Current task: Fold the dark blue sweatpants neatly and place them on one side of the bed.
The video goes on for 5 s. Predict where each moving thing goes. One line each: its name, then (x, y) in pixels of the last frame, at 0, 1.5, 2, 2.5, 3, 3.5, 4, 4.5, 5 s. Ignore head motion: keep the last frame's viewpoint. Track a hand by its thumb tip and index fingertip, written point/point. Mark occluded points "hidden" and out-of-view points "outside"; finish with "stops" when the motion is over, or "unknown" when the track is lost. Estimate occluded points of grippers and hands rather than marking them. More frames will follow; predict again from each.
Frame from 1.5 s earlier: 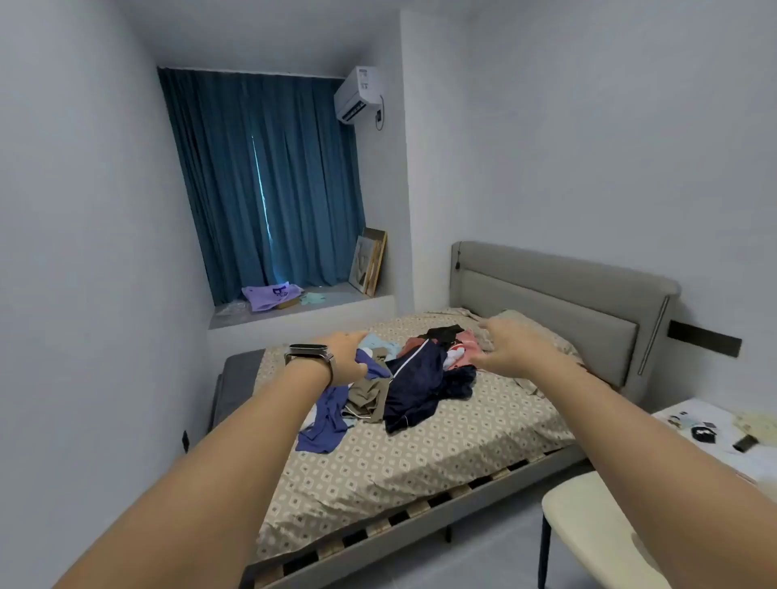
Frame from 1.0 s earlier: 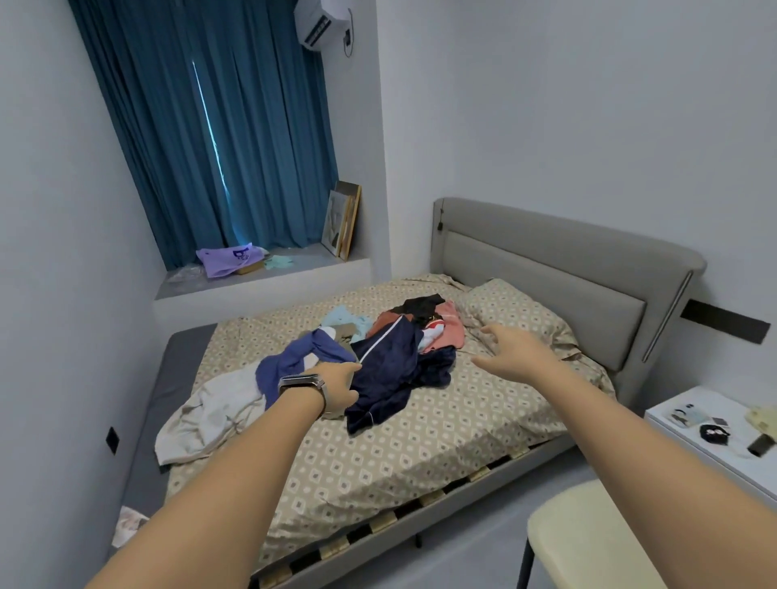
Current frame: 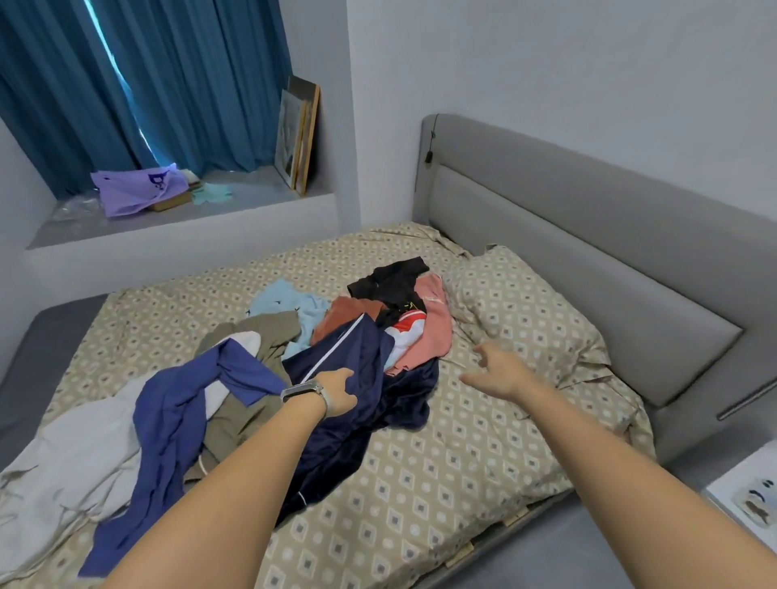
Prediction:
dark blue sweatpants with white stripes: (341, 370) (337, 380) (350, 391) (450, 402) (495, 377) (508, 447) (485, 459) (444, 444) (382, 453)
left hand: (353, 395)/(350, 367) (336, 476)/(323, 470) (366, 474)/(331, 460) (473, 440)/(445, 418) (560, 426)/(536, 422) (505, 394)/(512, 395) (482, 390)/(498, 383) (385, 437)/(380, 431) (380, 368)/(379, 370)
right hand: (459, 376)/(473, 349) (356, 406)/(356, 409) (381, 382)/(378, 388) (474, 348)/(477, 360) (577, 306)/(566, 310) (562, 444)/(518, 409) (512, 456)/(486, 416) (466, 438)/(461, 431) (426, 403)/(417, 412)

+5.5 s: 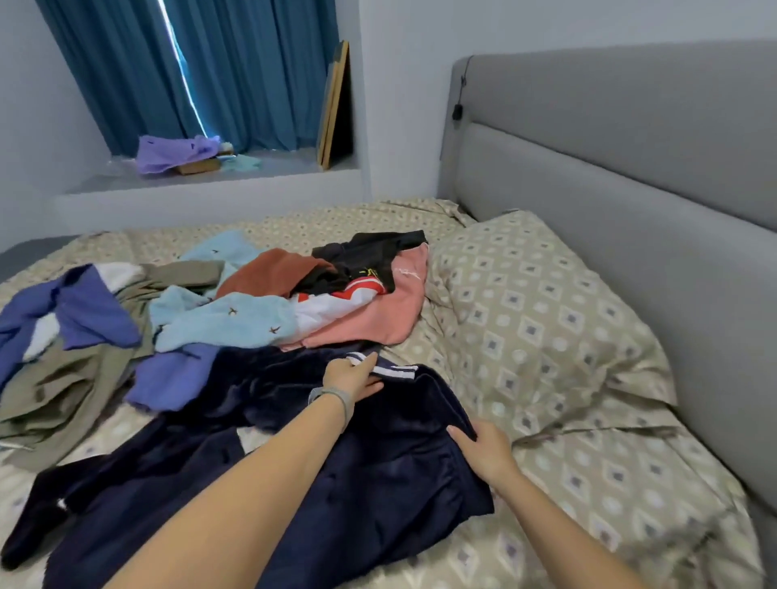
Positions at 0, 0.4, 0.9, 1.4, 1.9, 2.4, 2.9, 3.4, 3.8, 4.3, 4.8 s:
dark blue sweatpants with white stripes: (334, 480) (359, 487) (300, 504) (295, 510) (269, 494) (282, 491) (263, 493) (265, 494) (268, 501) (257, 506) (260, 501)
left hand: (377, 357)/(377, 366) (407, 430)/(404, 408) (319, 509)/(334, 473) outside (117, 388)/(96, 402) (140, 561)/(132, 556) (120, 577)/(146, 564) (171, 550)/(152, 579) (149, 541)/(156, 565) (37, 580)/outside outside
right hand: (449, 427)/(448, 440) (458, 455)/(459, 458) (428, 467)/(455, 441) outside/(280, 547) (247, 547)/(267, 521) (272, 482)/(283, 459) (276, 434)/(283, 401) (279, 442)/(290, 402) (265, 546)/(274, 489) (289, 535)/(285, 485) (281, 538)/(261, 485)

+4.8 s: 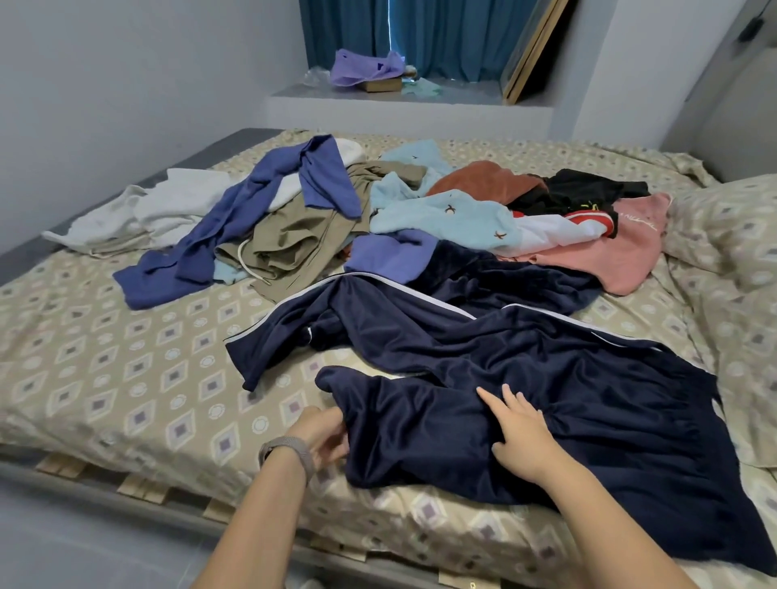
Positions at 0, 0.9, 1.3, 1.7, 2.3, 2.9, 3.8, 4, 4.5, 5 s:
dark blue sweatpants with white stripes: (486, 395) (473, 376) (472, 378) (439, 388) (420, 387) (340, 374) (256, 383) (266, 387) (346, 367) (366, 350)
left hand: (350, 417)/(343, 415) (268, 358)/(253, 341) (211, 345)/(206, 334) (204, 353)/(239, 354) (174, 392)/(157, 371) (144, 369)/(153, 366) (85, 387)/(87, 380) (88, 384)/(88, 381) (198, 346)/(191, 342) (259, 296)/(262, 312)
right hand: (496, 439)/(478, 381) (471, 452)/(455, 395) (472, 449)/(449, 393) (308, 437)/(315, 378) (291, 432)/(313, 386) (204, 323)/(230, 337) (145, 337)/(147, 320) (147, 334)/(149, 321) (281, 327)/(276, 303) (281, 251)/(290, 254)

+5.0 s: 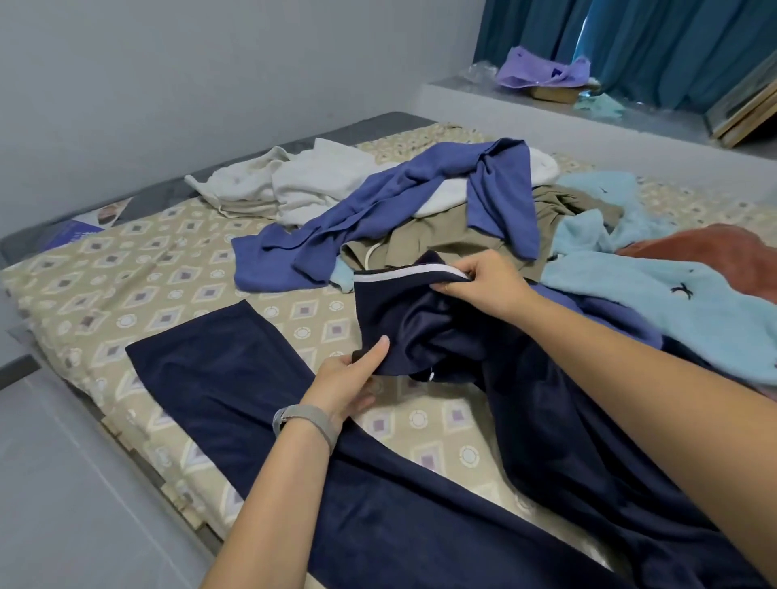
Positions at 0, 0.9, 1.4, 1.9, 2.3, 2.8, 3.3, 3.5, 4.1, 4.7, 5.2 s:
dark blue sweatpants with white stripes: (522, 486) (467, 454) (455, 464) (509, 499) (538, 550) outside outside outside outside outside outside
left hand: (389, 341)/(384, 362) (254, 269)/(250, 264) (281, 338)/(271, 333) (339, 374)/(322, 352) (515, 565)/(522, 542) outside outside outside outside (601, 499)/(616, 425) outside
right hand: (433, 287)/(442, 292) (360, 254)/(361, 268) (379, 328)/(390, 331) (463, 344)/(471, 334) outside outside outside outside outside outside outside

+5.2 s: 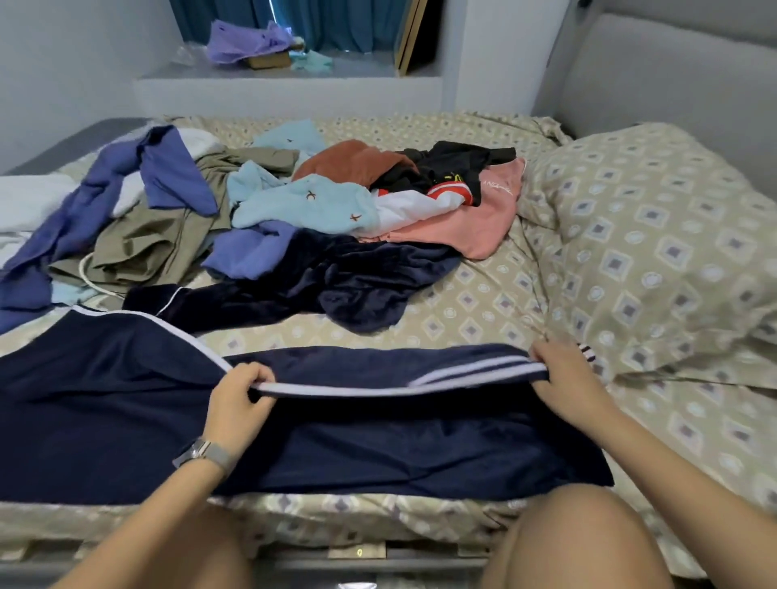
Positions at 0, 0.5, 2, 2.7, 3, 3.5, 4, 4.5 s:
dark blue sweatpants with white stripes: (303, 419) (278, 438) (245, 420) (235, 418) (233, 419) (163, 446) (152, 442) (168, 432)
left hand: (271, 393)/(273, 391) (262, 483)/(275, 470) (110, 487)/(120, 463) outside outside outside outside outside
right hand: (539, 380)/(533, 374) (557, 518)/(556, 489) (156, 469)/(131, 454) (74, 518)/(87, 484) (86, 484)/(83, 477) (56, 391)/(63, 373) (32, 368)/(48, 368) (35, 418)/(20, 372)

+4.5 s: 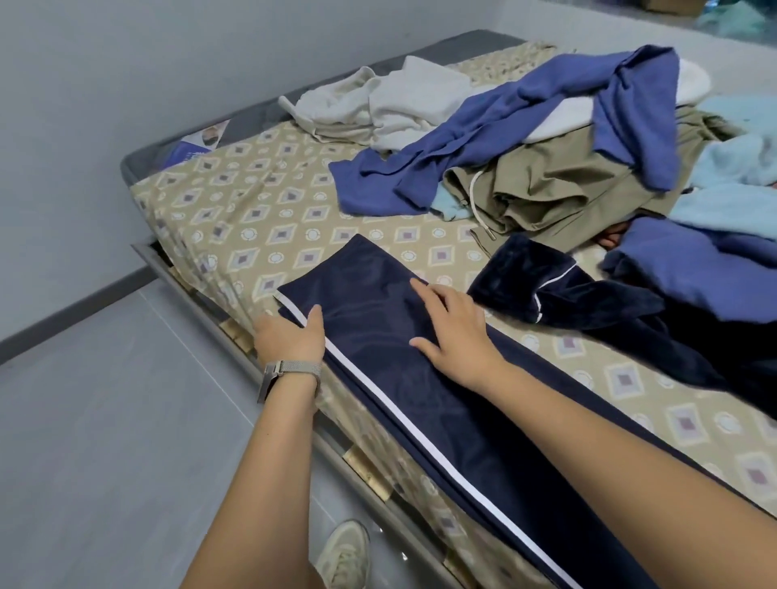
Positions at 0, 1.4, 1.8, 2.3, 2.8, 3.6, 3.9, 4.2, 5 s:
dark blue sweatpants with white stripes: (522, 443) outside outside outside outside outside (719, 587) (685, 579) (664, 561)
left hand: (312, 307)/(285, 324) outside outside outside outside (707, 547)/(701, 519) (593, 459)/(580, 469) (588, 483)/(524, 423) outside
right hand: (410, 333)/(418, 278) outside outside outside outside outside (551, 532)/(541, 473) (776, 556)/(763, 511) outside

